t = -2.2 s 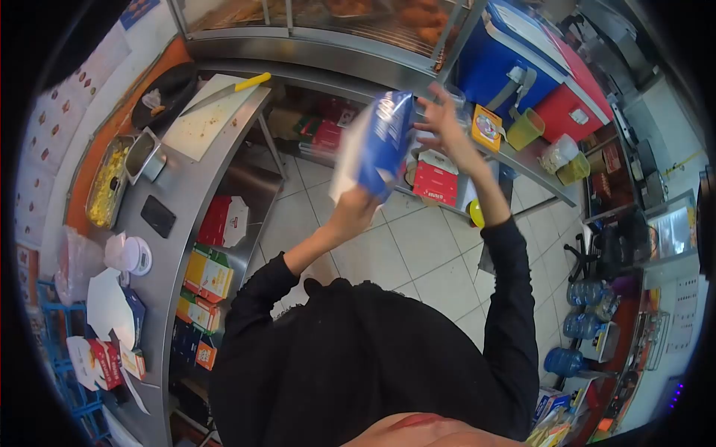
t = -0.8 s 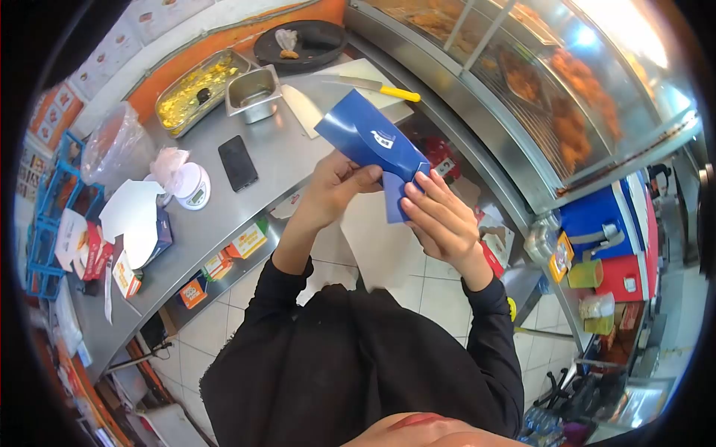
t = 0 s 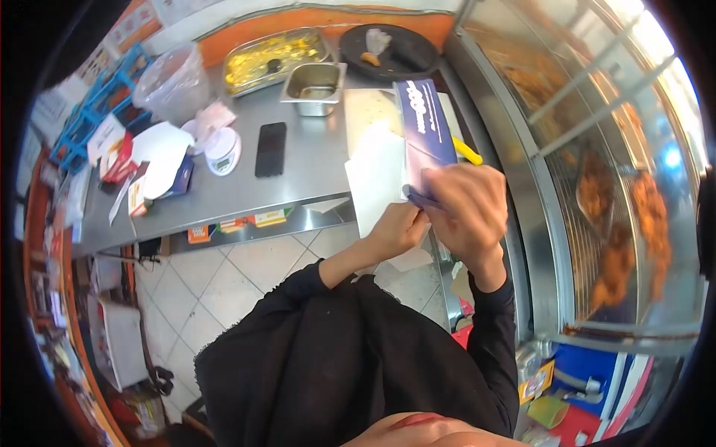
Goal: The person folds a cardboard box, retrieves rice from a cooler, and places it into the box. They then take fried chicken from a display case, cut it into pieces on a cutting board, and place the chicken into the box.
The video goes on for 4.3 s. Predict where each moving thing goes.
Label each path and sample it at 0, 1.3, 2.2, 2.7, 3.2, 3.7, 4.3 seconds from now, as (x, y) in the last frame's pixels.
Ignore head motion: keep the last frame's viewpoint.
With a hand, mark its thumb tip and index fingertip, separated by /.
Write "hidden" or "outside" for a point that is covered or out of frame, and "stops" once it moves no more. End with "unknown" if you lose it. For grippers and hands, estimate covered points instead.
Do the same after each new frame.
blue cardboard meal box: (405, 156) (225, 137) (232, 114) stops
flat white unfolded carton: (635, 377) (635, 377) (635, 377) (637, 392) (620, 417) stops
blue cooler lid: (621, 386) (621, 386) (621, 386) (638, 370) (652, 387) (666, 331) (670, 329)
left hand: (423, 210)/(427, 202) (224, 173)/(228, 170) (553, 419)/(562, 423) (604, 420)/(606, 422) (633, 415)/(636, 416) unknown
right hand: (429, 196)/(440, 184) (230, 232)/(237, 199) (546, 435)/(555, 434) (622, 433)/(631, 422) unknown

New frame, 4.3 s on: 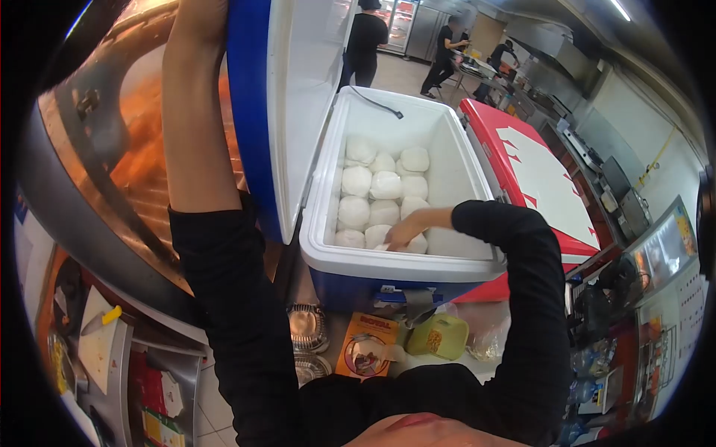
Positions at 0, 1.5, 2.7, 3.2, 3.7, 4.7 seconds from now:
blue cooler lid: (285, 101) (309, 86) (394, 263) stops
paper-wrapped rice ball: hidden (366, 200) outside hidden hidden hidden
paper-wrapped rice ball: (392, 244) (383, 222) outside hidden hidden hidden
right hand: (395, 253)/(387, 250) (369, 222)/(383, 196) outside unknown

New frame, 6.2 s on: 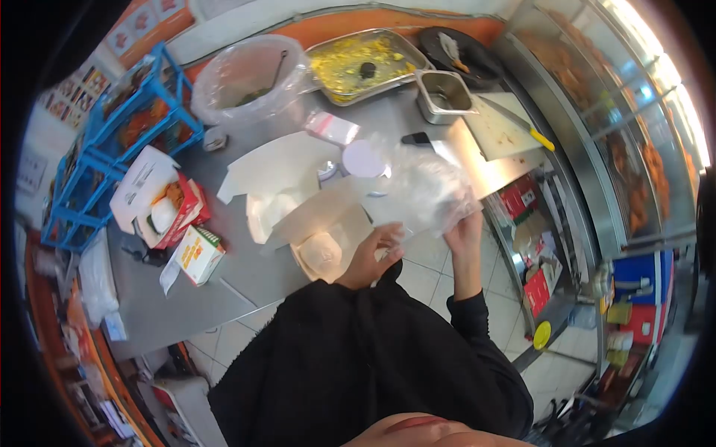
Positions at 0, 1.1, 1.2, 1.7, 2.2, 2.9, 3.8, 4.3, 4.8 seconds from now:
sliding glass display door: (640, 178) (640, 178) (640, 178) (640, 178) (640, 178) (640, 178) (652, 157) (639, 95) (636, 93)
left hand: (404, 253)/(404, 231) (380, 246)/(383, 234) (437, 253)/(435, 240) (531, 225)/(530, 217) (574, 234)/(580, 229) (604, 216)/(609, 216) (624, 196)/(629, 196) (623, 174)/(625, 172) (616, 166)/(619, 164)
right hand: (469, 187)/(457, 178) (524, 215)/(517, 212) (527, 215)/(519, 214) (532, 232)/(525, 234) (576, 230)/(570, 220) (610, 197)/(623, 208) (636, 212)/(637, 214) (697, 178)/(698, 177) (694, 177)/(693, 178)

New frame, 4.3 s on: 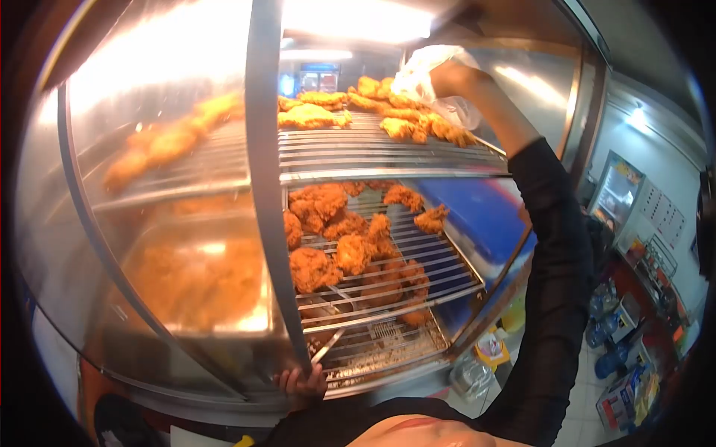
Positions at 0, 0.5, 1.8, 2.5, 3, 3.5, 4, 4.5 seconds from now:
sliding glass display door: (168, 212) (184, 195) (192, 212) (104, 240) (101, 249) (74, 238) (104, 226) (157, 232)
left hand: (320, 372)/(317, 364) (300, 374)/(298, 361) (288, 374)/(287, 365) (266, 375)/(267, 368) (262, 372)/(266, 367) (257, 372)/(264, 366) (271, 378)/(267, 369) (269, 376)/(271, 370)
right hand: (416, 86)/(415, 77) (399, 83)/(398, 85) (360, 67)/(364, 55) (401, 80)/(403, 78) (174, 135)/(162, 133) (205, 75)/(210, 77) (193, 99)/(192, 100) (231, 72)/(235, 60)

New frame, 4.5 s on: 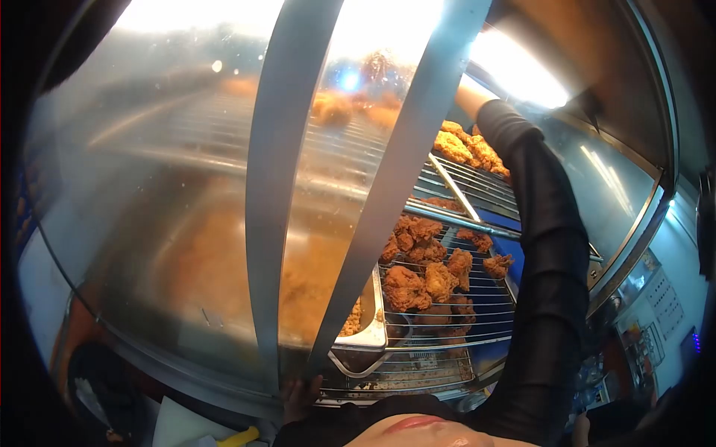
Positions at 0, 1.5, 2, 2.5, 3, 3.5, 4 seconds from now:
sliding glass display door: (235, 201) (149, 224) (277, 320) (382, 307) (377, 312) stops
large fried chicken fillet: hidden (531, 124) (563, 365) outside outside outside outside
narrow fried chicken piece: hidden (524, 112) (596, 314) (314, 396) outside outside (127, 436)
left hand: (313, 378)/(321, 374) (301, 372)/(308, 372) (396, 385)/(397, 380) (378, 423)/(377, 406) unknown
right hand: (390, 66)/(390, 54) (575, 144)/(581, 120) (527, 396)/(572, 366) (361, 446)/(350, 427) outside unknown

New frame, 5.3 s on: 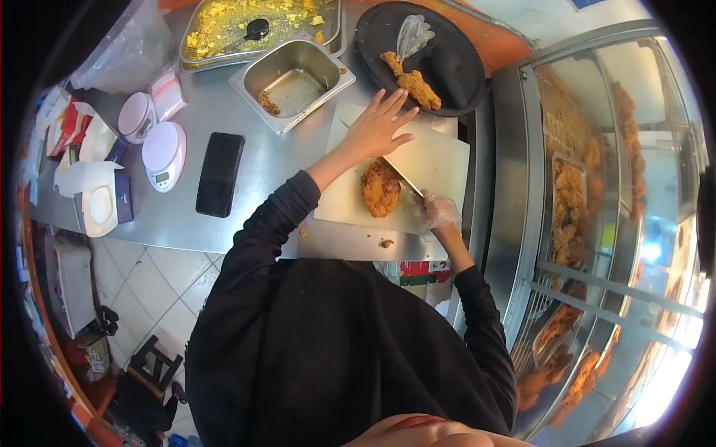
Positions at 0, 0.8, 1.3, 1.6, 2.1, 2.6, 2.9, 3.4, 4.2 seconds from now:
yellow-handled knife: (412, 187) (405, 197) (397, 195) (399, 211) (397, 205) (396, 209) (392, 209) (394, 217) (421, 222)
left hand: (411, 135)/(419, 107) (398, 140)/(399, 113) (385, 143)/(387, 115) (386, 153)/(385, 125) (384, 138)/(383, 110) (396, 143)/(395, 117) (383, 145)/(385, 120) (394, 155)/(390, 128) (365, 146)/(364, 126)
right hand: (420, 200)/(423, 197) (408, 207)/(419, 205) (406, 208)/(416, 206) (402, 219)/(413, 217) (403, 217)/(414, 217) (400, 222)/(410, 222) (396, 223)/(406, 221) (395, 229)/(408, 229) (425, 227)/(437, 229)

